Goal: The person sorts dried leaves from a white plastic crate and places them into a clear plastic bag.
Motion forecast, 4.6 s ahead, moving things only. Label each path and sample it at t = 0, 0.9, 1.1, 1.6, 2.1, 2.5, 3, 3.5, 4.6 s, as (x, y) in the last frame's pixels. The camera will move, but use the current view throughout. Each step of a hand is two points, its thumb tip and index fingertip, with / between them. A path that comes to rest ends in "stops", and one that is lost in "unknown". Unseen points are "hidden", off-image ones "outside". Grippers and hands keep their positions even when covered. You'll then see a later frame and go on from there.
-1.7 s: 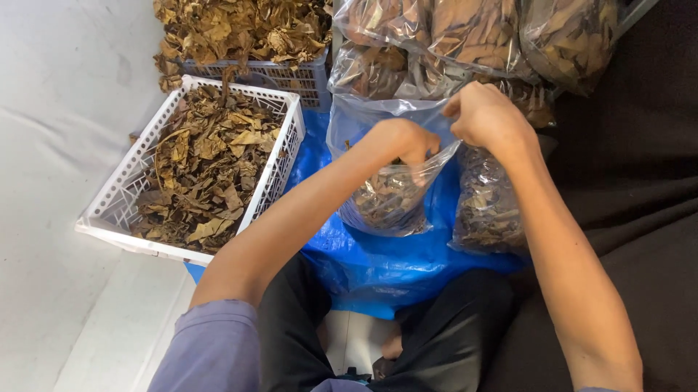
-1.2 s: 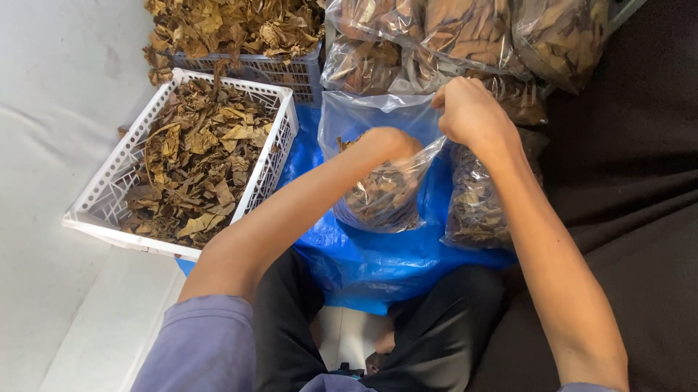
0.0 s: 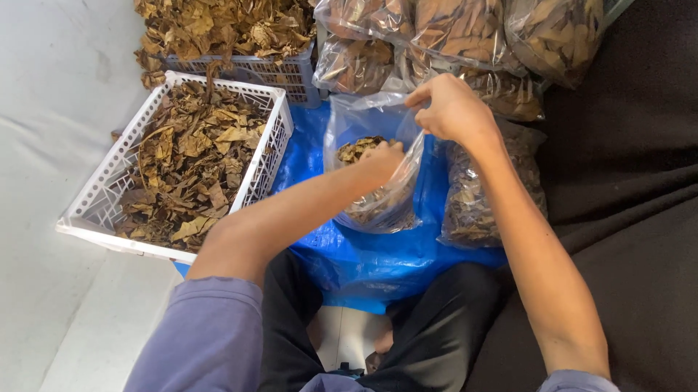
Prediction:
left hand: (386, 171)/(393, 158) (385, 166)/(403, 145) (399, 176)/(412, 166) (397, 199)/(399, 192) (397, 193)/(391, 191) (409, 161)/(422, 150) (185, 166)/(182, 154) (169, 196)/(160, 195) (161, 158)/(179, 158)
right hand: (423, 120)/(410, 111) (437, 126)/(422, 105) (437, 126)/(420, 107) (432, 126)/(414, 108) (441, 121)/(429, 105) (430, 114)/(432, 99) (286, 147)/(268, 127) (200, 179)/(205, 157) (175, 168)/(167, 160)

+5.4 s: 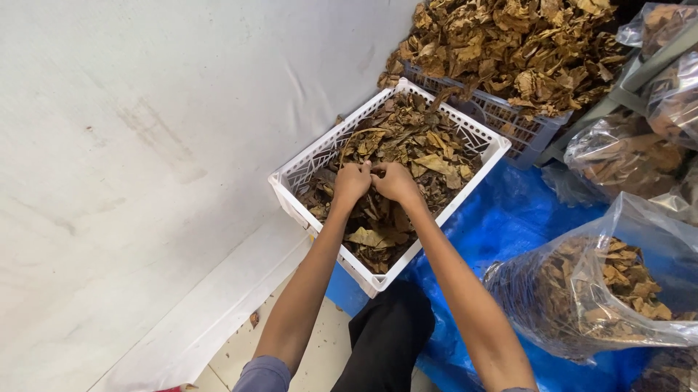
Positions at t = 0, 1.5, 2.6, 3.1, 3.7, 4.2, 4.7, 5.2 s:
left hand: (363, 162)/(367, 182) (366, 156)/(368, 167) (360, 146)/(357, 147) (367, 151)/(366, 154) (364, 146)/(354, 154) (363, 147)/(371, 156) (360, 161)/(367, 171) (366, 153)/(368, 153)
right hand: (374, 177)/(375, 169) (378, 172)/(375, 159) (378, 163)/(383, 150) (375, 157)/(375, 155) (372, 178)/(376, 152) (378, 176)/(378, 156) (371, 167)/(371, 162) (369, 170)/(366, 160)

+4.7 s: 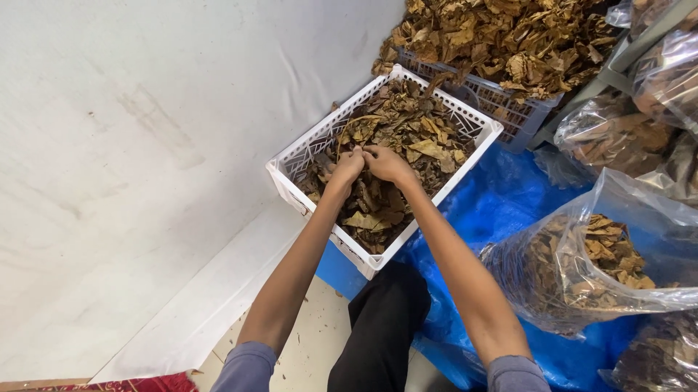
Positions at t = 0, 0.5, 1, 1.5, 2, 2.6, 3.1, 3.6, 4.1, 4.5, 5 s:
handful of dried leaves: (364, 163) (366, 160) (370, 137) (370, 151) (381, 155) (383, 153) (399, 130) (518, 128) (641, 224) (626, 225) (622, 237)
left hand: (354, 146)/(361, 157) (360, 138)/(362, 139) (353, 122)/(358, 114) (359, 133)/(357, 131) (389, 119)/(379, 125) (386, 133)/(381, 128) (404, 99)/(397, 103) (507, 115)/(526, 113) (641, 174)/(656, 185) (645, 182)/(642, 188) (665, 197)/(645, 189)
right hand: (365, 152)/(365, 148) (363, 154)/(360, 146) (371, 138)/(369, 120) (375, 154)/(374, 141) (384, 141)/(382, 136) (391, 130)/(385, 124) (412, 116)/(411, 104) (535, 148)/(526, 131) (694, 206)/(662, 191) (689, 207)/(659, 206) (682, 209)/(667, 200)

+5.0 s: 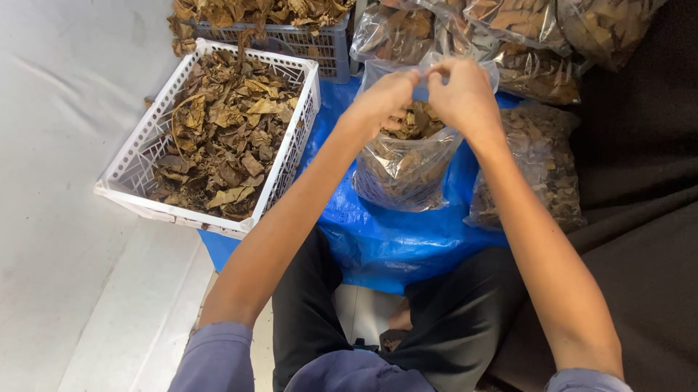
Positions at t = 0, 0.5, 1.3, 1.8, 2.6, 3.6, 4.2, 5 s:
left hand: (416, 74)/(418, 75) (278, 96)/(287, 95) (158, 178)/(155, 170) (178, 189)/(171, 176) (149, 163)/(161, 181) (170, 195)/(172, 201) (173, 193)/(171, 198) (163, 161)/(170, 178)
right hand: (436, 78)/(429, 76) (413, 124)/(417, 118) (189, 153)/(174, 154) (183, 165)/(173, 163) (174, 160)/(176, 160) (162, 176)/(167, 172) (170, 166)/(175, 165) (160, 167)/(164, 161)

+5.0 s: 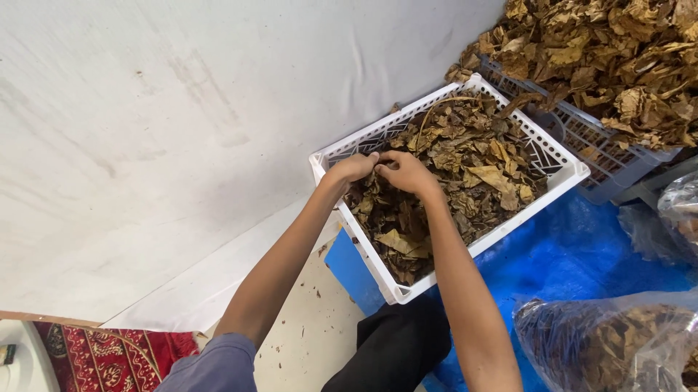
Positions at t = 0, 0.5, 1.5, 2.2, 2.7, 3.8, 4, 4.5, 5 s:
handful of dried leaves: hidden hidden hidden (376, 176) (371, 168) (402, 165) (406, 164) (426, 161) (436, 166)
left hand: (377, 153)/(366, 164) (372, 157)/(366, 162) (378, 157)/(379, 166) (373, 152)/(367, 162) (359, 139)/(353, 146) (391, 137)/(389, 138) (401, 123)/(398, 124) (416, 127)/(406, 137) (419, 138)/(419, 138)
right hand: (378, 165)/(381, 156) (382, 158)/(379, 164) (386, 164)/(382, 164) (382, 161)/(380, 162) (371, 139)/(365, 139) (401, 139)/(404, 139) (405, 135)/(410, 134) (441, 133)/(445, 133) (466, 154)/(465, 143)

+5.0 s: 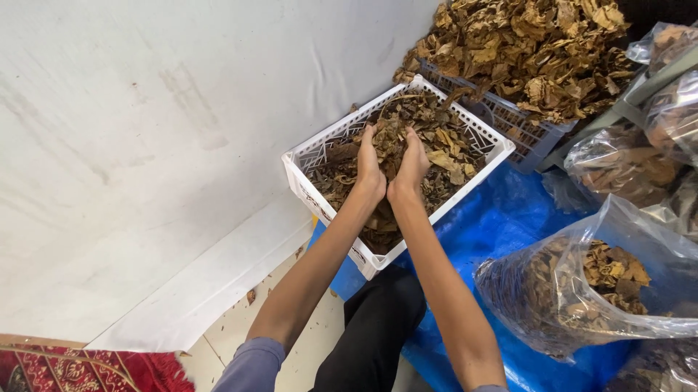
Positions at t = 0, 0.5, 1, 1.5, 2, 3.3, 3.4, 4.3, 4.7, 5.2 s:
open clear plastic bag: (587, 283) (587, 283) (587, 283) (587, 283) (587, 283) (581, 272) (581, 273) (581, 267) stops
handful of dried leaves: (389, 146) (435, 142) (542, 159) (643, 237) (628, 255) (578, 252) hidden hidden hidden hidden
left hand: (372, 119)/(373, 124) (429, 121)/(420, 130) (540, 142)/(523, 148) (684, 204)/(634, 192) (653, 211)/(648, 233) (582, 237)/(573, 229) (566, 240)/(569, 226) (581, 226)/(609, 213) stops
right hand: (410, 131)/(409, 125) (464, 131)/(463, 119) (592, 169)/(601, 145) (696, 247)/(687, 223) outside/(680, 242) (565, 254)/(560, 239) (570, 263)/(557, 248) (592, 307)/(597, 295) (575, 308)/(568, 291) (577, 309)/(581, 297)

